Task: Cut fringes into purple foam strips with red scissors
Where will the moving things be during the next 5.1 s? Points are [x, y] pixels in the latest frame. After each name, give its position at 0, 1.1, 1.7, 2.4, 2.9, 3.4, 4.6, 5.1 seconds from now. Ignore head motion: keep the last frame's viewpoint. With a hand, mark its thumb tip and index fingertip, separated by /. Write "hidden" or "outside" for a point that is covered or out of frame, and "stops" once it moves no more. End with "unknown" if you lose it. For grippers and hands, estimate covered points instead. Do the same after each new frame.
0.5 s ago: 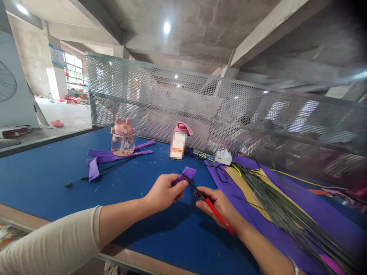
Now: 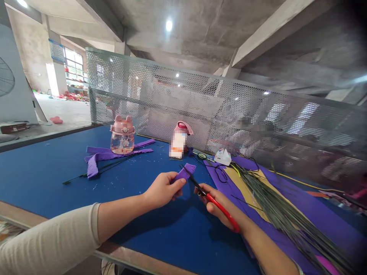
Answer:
right hand: [211, 207]/[196, 195] [202, 204]/[190, 193] [195, 199]/[190, 196] [208, 209]/[191, 193] [206, 208]/[188, 194] [193, 207]/[190, 196] [209, 213]/[193, 195] [204, 208]/[193, 198]

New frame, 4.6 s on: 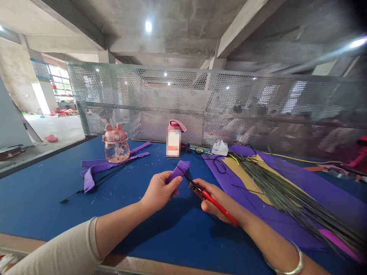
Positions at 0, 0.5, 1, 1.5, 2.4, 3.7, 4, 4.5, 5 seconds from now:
purple foam strip: [180, 170] [182, 171] [181, 171] [181, 169] [177, 163] [172, 167] [171, 165] [167, 167] [177, 175]
red and yellow handled scissors: [205, 194] [205, 195] [204, 195] [203, 194] [206, 178] [211, 180] [209, 182] [207, 193] [204, 204]
left hand: [183, 176]/[178, 186] [184, 179]/[179, 188] [183, 178]/[179, 188] [183, 177]/[180, 186] [179, 172]/[177, 178] [175, 173]/[176, 182] [176, 170]/[177, 174] [173, 173]/[173, 178] [184, 184]/[183, 192]
right hand: [204, 208]/[190, 192] [200, 204]/[191, 196] [196, 202]/[192, 197] [192, 199]/[191, 195] [196, 185]/[199, 177] [204, 178]/[200, 179] [202, 181]/[200, 182] unknown

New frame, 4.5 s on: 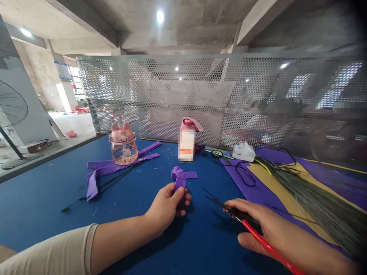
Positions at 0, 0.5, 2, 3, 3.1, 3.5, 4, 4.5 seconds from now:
purple foam strip: [180, 177] [193, 190] [178, 161] [206, 185] [204, 178] [199, 187] [184, 173] [189, 178]
red and yellow handled scissors: [236, 219] [232, 236] [234, 173] [226, 201] [229, 199] [235, 194] [239, 195] [234, 213]
left hand: [187, 186]/[187, 192] [203, 206]/[201, 214] [188, 170]/[187, 175] [215, 191]/[208, 194] [214, 189]/[208, 196] [211, 193]/[211, 208] [185, 170]/[183, 179] [195, 181]/[193, 188]

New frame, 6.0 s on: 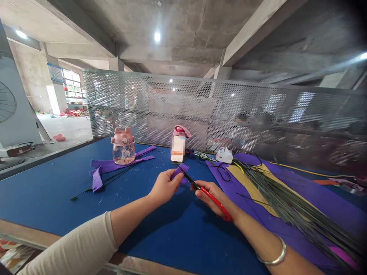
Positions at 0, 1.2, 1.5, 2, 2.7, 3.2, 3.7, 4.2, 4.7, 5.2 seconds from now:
right hand: [194, 191]/[193, 193] [200, 196]/[193, 191] [192, 194]/[190, 191] [190, 191]/[191, 190] [188, 198]/[189, 185] [193, 199]/[191, 189] [191, 195]/[191, 189] [191, 192]/[191, 189] [192, 200]/[191, 187] [191, 197]/[192, 191]

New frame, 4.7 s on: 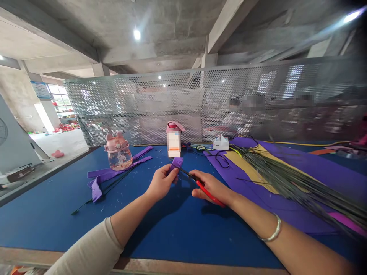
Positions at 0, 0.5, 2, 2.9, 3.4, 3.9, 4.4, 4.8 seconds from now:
right hand: [190, 194]/[189, 181] [189, 191]/[190, 184] [190, 193]/[190, 180] [190, 190]/[191, 183] [191, 186]/[190, 182] [192, 193]/[191, 179] [191, 191]/[193, 184] [191, 189]/[191, 183]

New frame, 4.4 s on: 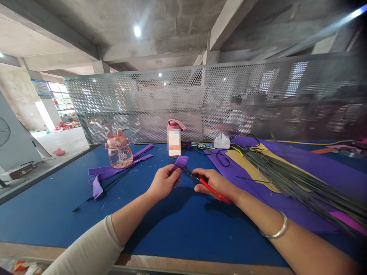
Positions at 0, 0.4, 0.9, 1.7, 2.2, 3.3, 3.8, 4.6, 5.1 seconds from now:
purple foam strip: [181, 163] [180, 163] [180, 163] [177, 162] [176, 164] [182, 176] [185, 174] [181, 167] [172, 162]
red and yellow handled scissors: [202, 181] [202, 181] [203, 179] [204, 178] [221, 158] [214, 167] [203, 177] [213, 166] [209, 180]
left hand: [182, 169]/[180, 176] [182, 169]/[180, 176] [182, 168]/[183, 173] [179, 166]/[179, 172] [183, 170]/[176, 175] [181, 168]/[191, 177] [190, 177]/[191, 190] [183, 168]/[183, 173] [176, 163]/[176, 168]
right hand: [192, 189]/[194, 182] [192, 187]/[191, 181] [192, 183]/[192, 181] [199, 190]/[195, 179] [209, 157]/[210, 152] [202, 165]/[202, 160] [193, 179]/[193, 169] [203, 169]/[200, 163] [205, 189]/[199, 184]

